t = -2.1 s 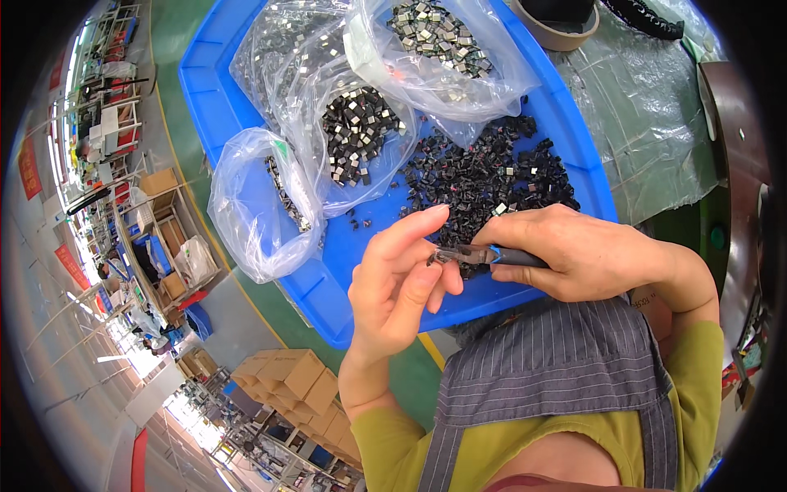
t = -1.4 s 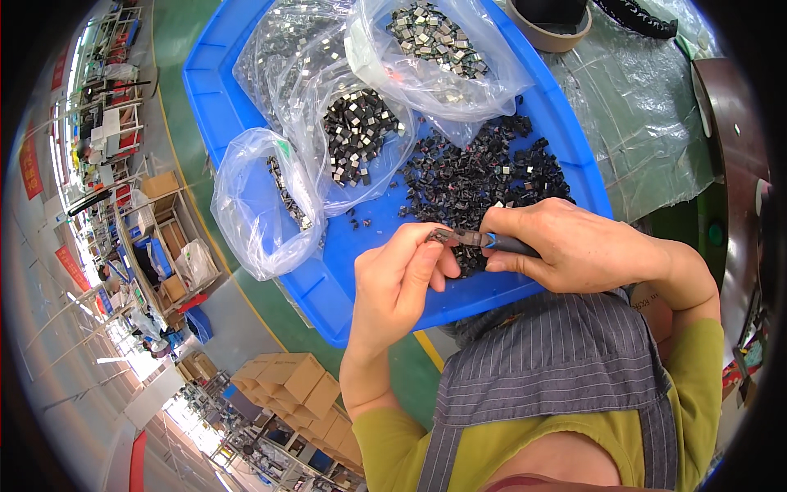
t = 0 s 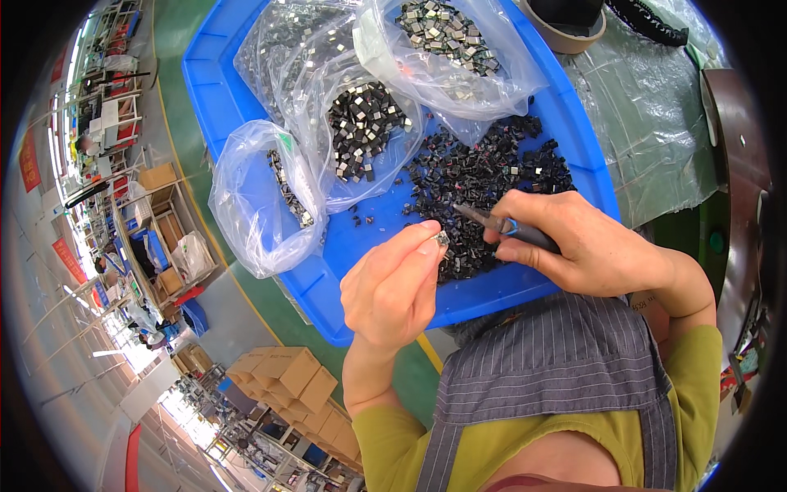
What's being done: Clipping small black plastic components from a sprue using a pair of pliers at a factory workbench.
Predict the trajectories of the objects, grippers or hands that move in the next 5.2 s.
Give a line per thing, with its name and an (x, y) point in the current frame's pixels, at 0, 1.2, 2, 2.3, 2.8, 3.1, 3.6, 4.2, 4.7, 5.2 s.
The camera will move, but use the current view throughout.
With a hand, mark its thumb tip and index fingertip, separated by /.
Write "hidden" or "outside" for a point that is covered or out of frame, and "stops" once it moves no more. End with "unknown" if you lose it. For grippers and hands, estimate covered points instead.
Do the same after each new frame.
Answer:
small black and metal component: hidden hidden (441, 208) (453, 215) (468, 216) stops
left hand: (442, 243)/(425, 239) (359, 171)/(356, 158) (440, 224)/(420, 201) (448, 228)/(426, 191) (469, 232)/(446, 188) (439, 216)/(463, 184) (463, 226)/(449, 184) (466, 227)/(460, 185) stops
right hand: (503, 258)/(514, 235) (499, 248)/(494, 218) (507, 230)/(500, 196) (509, 233)/(488, 190) (510, 235)/(490, 192) (509, 233)/(485, 184) (508, 242)/(480, 180) (507, 244)/(482, 187) stops

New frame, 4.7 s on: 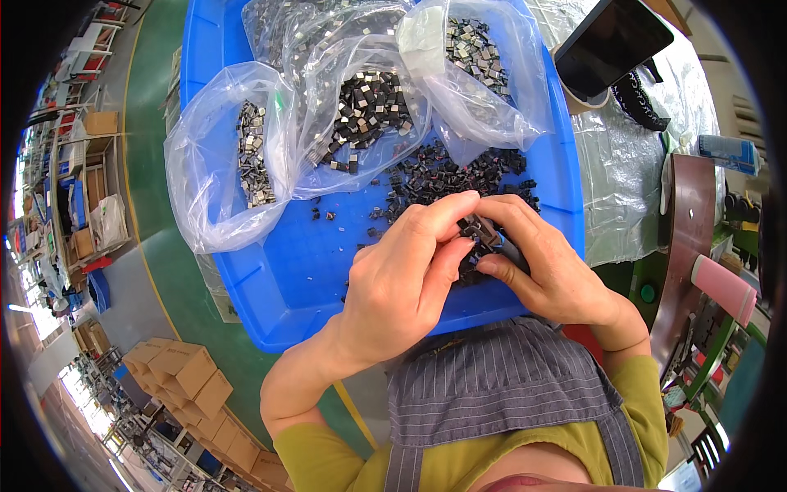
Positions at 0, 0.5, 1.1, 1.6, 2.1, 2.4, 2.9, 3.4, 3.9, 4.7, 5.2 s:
blue and gray handled cutting pliers: (493, 239) (492, 238) (491, 239) (496, 238) (491, 250) (483, 257) (476, 258) (471, 259) (471, 256) (471, 256) (468, 267)
small black and metal component: (469, 229) (466, 229) (466, 230) (473, 229) (463, 237) (452, 243) (433, 242) (432, 239) (437, 234) (425, 243) (422, 252)
left hand: (455, 238)/(465, 195) (456, 243)/(465, 193) (451, 240)/(466, 199) (460, 238)/(476, 187) (457, 247)/(476, 215) (449, 250)/(466, 220) (424, 246)/(409, 222) (421, 239)/(411, 219) (424, 236)/(413, 220) (421, 240)/(420, 232) (417, 251)/(418, 249)
right hand: (481, 265)/(473, 206) (482, 264)/(474, 209) (481, 265)/(474, 208) (485, 260)/(487, 220) (477, 267)/(489, 244) (475, 278)/(490, 255) (481, 288)/(482, 265) (479, 287)/(478, 259) (478, 288)/(478, 259) (474, 288)/(485, 261) (474, 300)/(476, 269)

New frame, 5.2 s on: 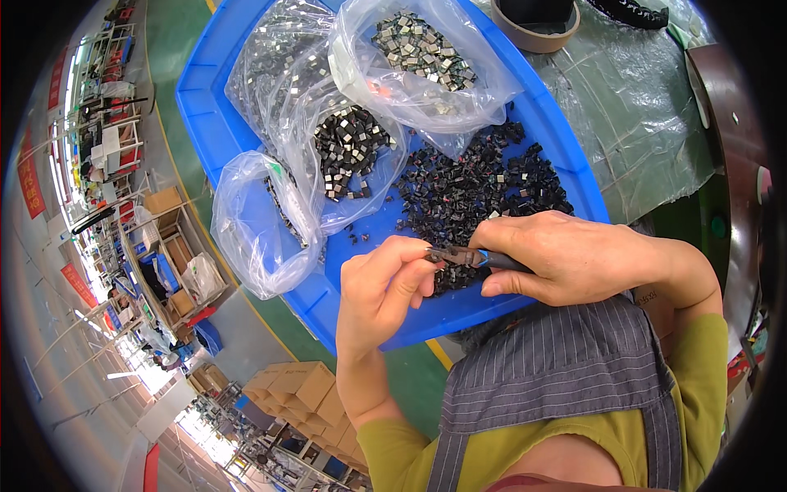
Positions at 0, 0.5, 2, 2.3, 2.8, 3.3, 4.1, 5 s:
blue and gray handled cutting pliers: (481, 258) (480, 254) (478, 243) (478, 246) (479, 250) (474, 247) (469, 245) (464, 236)
left hand: (427, 257)/(429, 253) (423, 249)/(431, 250) (404, 242)/(431, 232) (405, 244)/(433, 229) (409, 247)/(436, 231) (413, 245)/(438, 228) (406, 242)/(432, 225) (406, 236)/(419, 210)
right hand: (489, 292)/(494, 257) (490, 288)/(497, 256) (504, 229)/(465, 203) (506, 231)/(463, 203) (505, 236)/(464, 211) (507, 233)/(459, 202) (501, 232)/(452, 194) (490, 225)/(461, 194)

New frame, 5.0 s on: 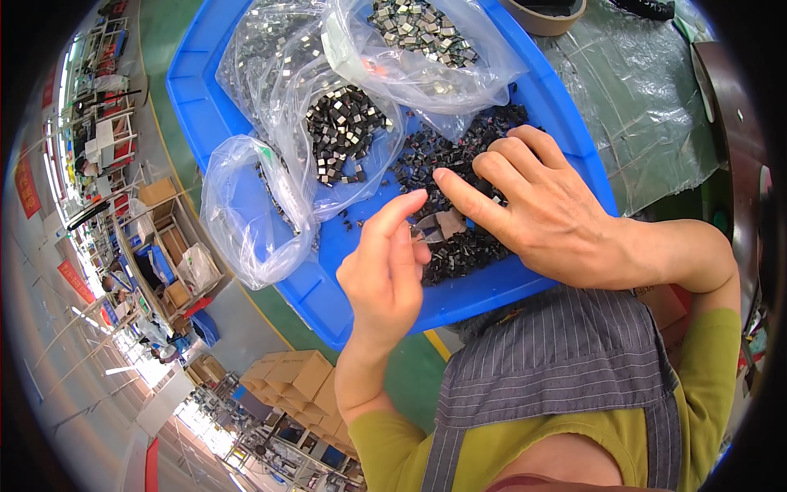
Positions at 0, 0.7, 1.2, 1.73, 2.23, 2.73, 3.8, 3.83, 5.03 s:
blue and gray handled cutting pliers: (465, 221) (476, 236) (481, 222) (481, 228) (479, 216) stops
small black and metal component: hidden (403, 241) (407, 230) (383, 227) (401, 228) (419, 229) stops
left hand: (404, 221)/(418, 194) (352, 243)/(377, 228) (402, 241)/(393, 208) (383, 237)/(370, 207) unknown
right hand: (492, 210)/(462, 177) (492, 235)/(481, 217) (491, 238)/(472, 206) (499, 233)/(474, 207) (506, 208)/(476, 179) (505, 212)/(481, 185) (512, 218)/(474, 184) (511, 216)/(473, 180) (498, 217)/(480, 182)

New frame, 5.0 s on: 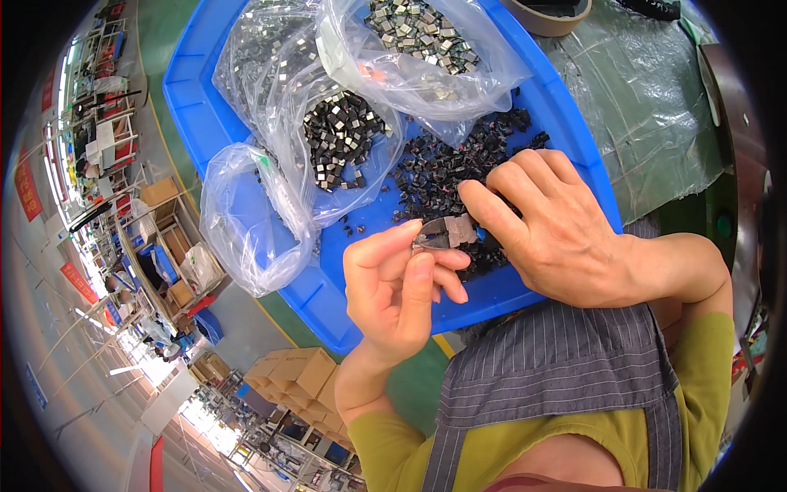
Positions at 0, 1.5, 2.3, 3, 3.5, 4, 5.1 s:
left hand: (419, 256)/(406, 219) (420, 256)/(409, 223) (411, 249)/(405, 216) (406, 248)/(408, 220) (394, 247)/(401, 218) (400, 248)/(405, 219) (414, 257)/(406, 226)
right hand: (499, 226)/(480, 191) (506, 245)/(494, 226) (501, 227)/(485, 193) (503, 250)/(490, 227) (509, 219)/(471, 183) (509, 217)/(466, 181) (501, 226)/(480, 190)

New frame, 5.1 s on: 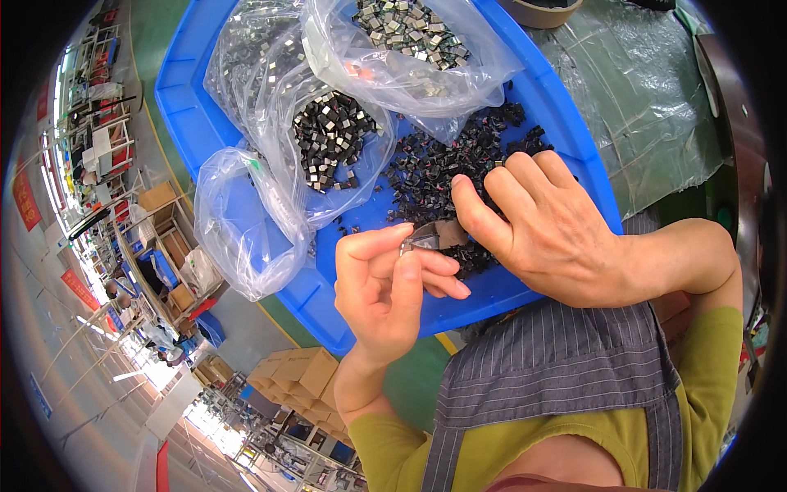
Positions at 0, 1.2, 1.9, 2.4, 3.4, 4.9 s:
left hand: (408, 257)/(400, 226) (394, 257)/(388, 216) (401, 258)/(396, 220) (405, 260)/(393, 226) (395, 249)/(396, 221) (384, 244)/(395, 227)
right hand: (497, 224)/(475, 187) (500, 220)/(454, 182) (496, 230)/(473, 199) (494, 227)/(473, 196) (492, 241)/(475, 215) (503, 224)/(452, 190)

